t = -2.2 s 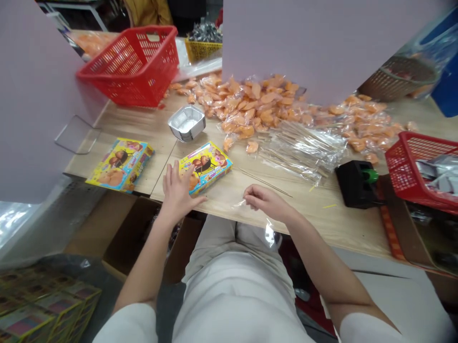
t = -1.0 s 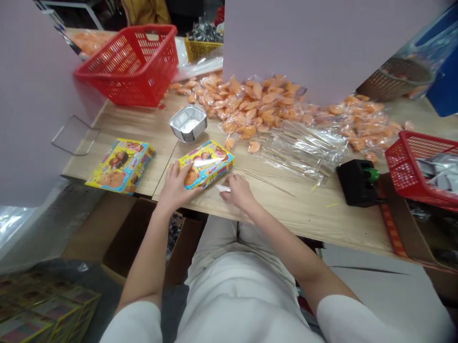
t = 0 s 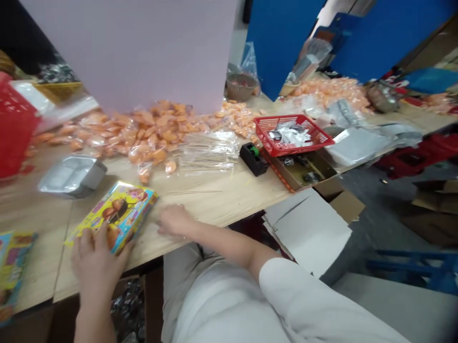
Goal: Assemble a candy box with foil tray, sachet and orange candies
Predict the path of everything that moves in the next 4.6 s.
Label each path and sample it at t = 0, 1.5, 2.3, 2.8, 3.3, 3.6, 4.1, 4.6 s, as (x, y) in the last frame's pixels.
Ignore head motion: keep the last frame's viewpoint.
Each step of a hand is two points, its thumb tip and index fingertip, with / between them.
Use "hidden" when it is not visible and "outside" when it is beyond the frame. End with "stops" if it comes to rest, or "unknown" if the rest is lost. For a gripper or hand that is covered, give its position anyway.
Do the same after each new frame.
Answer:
thin clear plastic sleeve: hidden (188, 236) (201, 233) (198, 230) (170, 196) (231, 124) (179, 150) (223, 226)
left hand: (135, 239)/(105, 216) (193, 227)/(200, 220) (198, 215)/(212, 218) (197, 213)/(199, 207) (175, 186)/(184, 188) (224, 223)/(237, 219) (226, 209)/(231, 207) (228, 233)/(230, 218)
right hand: (158, 231)/(164, 219) (202, 186)/(195, 177) (195, 202)/(188, 201) (210, 179)/(203, 179) (183, 213)/(187, 210) (223, 122)/(218, 122) (175, 144)/(174, 146) (215, 218)/(217, 219)

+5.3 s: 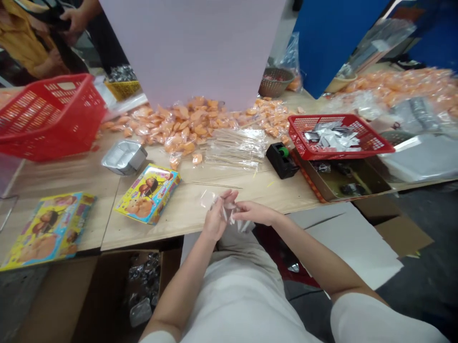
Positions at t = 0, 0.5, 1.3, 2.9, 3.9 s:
thin clear plastic sleeve: (223, 209) (234, 204) (265, 204) (213, 203) hidden
large clear plastic bag: hidden hidden hidden (328, 24) (178, 230)
left hand: (223, 195)/(229, 192) (225, 186)/(223, 183) (268, 187)/(261, 187) (226, 190)/(221, 186) unknown
right hand: (231, 218)/(235, 218) (268, 215)/(271, 218) outside outside (183, 216)/(179, 221)

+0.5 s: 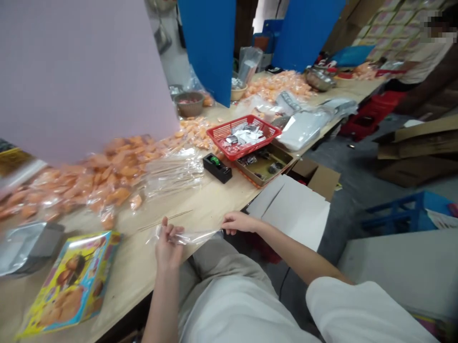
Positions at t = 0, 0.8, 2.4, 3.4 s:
thin clear plastic sleeve: (185, 235) (214, 218) (150, 254) hidden
large clear plastic bag: hidden hidden (167, 79) (104, 321)
left hand: (169, 222)/(166, 220) (210, 202)/(207, 203) (158, 234)/(160, 228) unknown
right hand: (219, 228)/(225, 228) (321, 137)/(317, 138) outside (107, 298)/(103, 308)

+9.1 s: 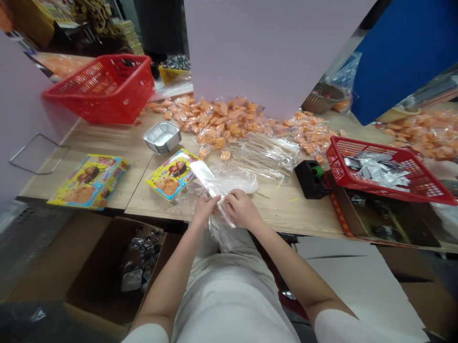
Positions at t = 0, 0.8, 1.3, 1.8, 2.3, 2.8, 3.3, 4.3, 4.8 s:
stack of clear plastic sleeves: (213, 191) (216, 194) (220, 204) (223, 208) (220, 200) (227, 203) (226, 202) (228, 203) (228, 206)
left hand: (222, 193)/(216, 196) (225, 190)/(226, 192) (220, 184)/(229, 183) (211, 179)/(218, 180) (205, 178)/(212, 178) (233, 201)/(240, 200) (229, 202)/(234, 197) (229, 203)/(236, 199) (224, 194)/(225, 191)
right hand: (227, 201)/(225, 202) (228, 208)/(228, 207) (225, 207)/(227, 206) (233, 209)/(233, 210) (235, 209)/(235, 211) (238, 211)/(232, 205) (236, 211)/(231, 204) (242, 212)/(237, 200) (243, 193)/(246, 196)

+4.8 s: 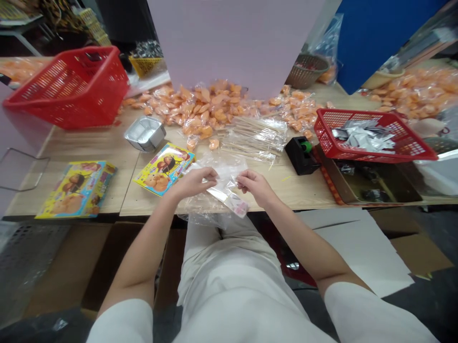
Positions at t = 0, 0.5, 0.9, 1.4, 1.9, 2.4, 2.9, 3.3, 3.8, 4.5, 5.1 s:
stack of clear plastic sleeves: (222, 193) (223, 193) (222, 193) (223, 192) (225, 196) (228, 194) (211, 164) (186, 149) (212, 179) (203, 178) (187, 174)
left hand: (215, 182)/(217, 179) (210, 181)/(217, 185) (218, 185)/(225, 180) (227, 191)/(231, 190) (231, 212)/(233, 192) (229, 204)/(234, 193) (222, 169)/(226, 175) (179, 133)/(189, 134) (194, 156)/(214, 152) (209, 163)/(214, 161) (190, 162)/(193, 160)
right hand: (235, 179)/(238, 181) (233, 191)/(239, 193) (236, 182)/(235, 183) (228, 201)/(226, 197) (236, 205)/(234, 204) (247, 202)/(249, 202) (292, 179)/(296, 185) (246, 164)/(237, 159) (221, 185)/(223, 191) (224, 191)/(221, 192) (257, 186)/(257, 190)

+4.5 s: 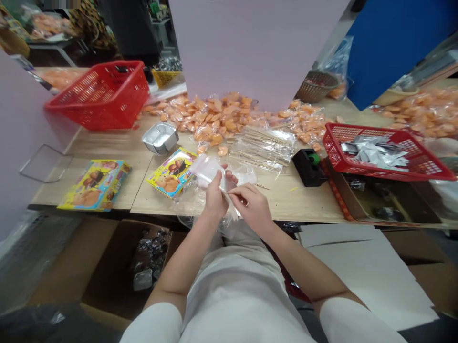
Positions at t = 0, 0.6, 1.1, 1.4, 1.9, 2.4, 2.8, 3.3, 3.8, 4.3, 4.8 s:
stack of clear plastic sleeves: (213, 181) (198, 176) (191, 171) (193, 164) (195, 162) (187, 156) (198, 171) (217, 179) (214, 176) (234, 206) (240, 197)
left hand: (220, 167)/(224, 166) (201, 166)/(204, 164) (194, 161)/(197, 157) (215, 163)/(212, 158) (214, 161)/(209, 159) (201, 154)/(201, 154) (206, 164)/(207, 163) (225, 176)/(226, 169) (225, 175)/(224, 165) (239, 185)/(244, 182) (252, 193)/(254, 184)
right hand: (232, 195)/(229, 196) (265, 193)/(264, 197) (265, 209)/(261, 210) (216, 215)/(221, 202) (222, 204)/(218, 204) (236, 206)/(236, 213) (252, 192)/(253, 196) (240, 191)/(241, 195) (264, 192)/(257, 184) (260, 188)/(261, 188) (258, 189)/(258, 189)

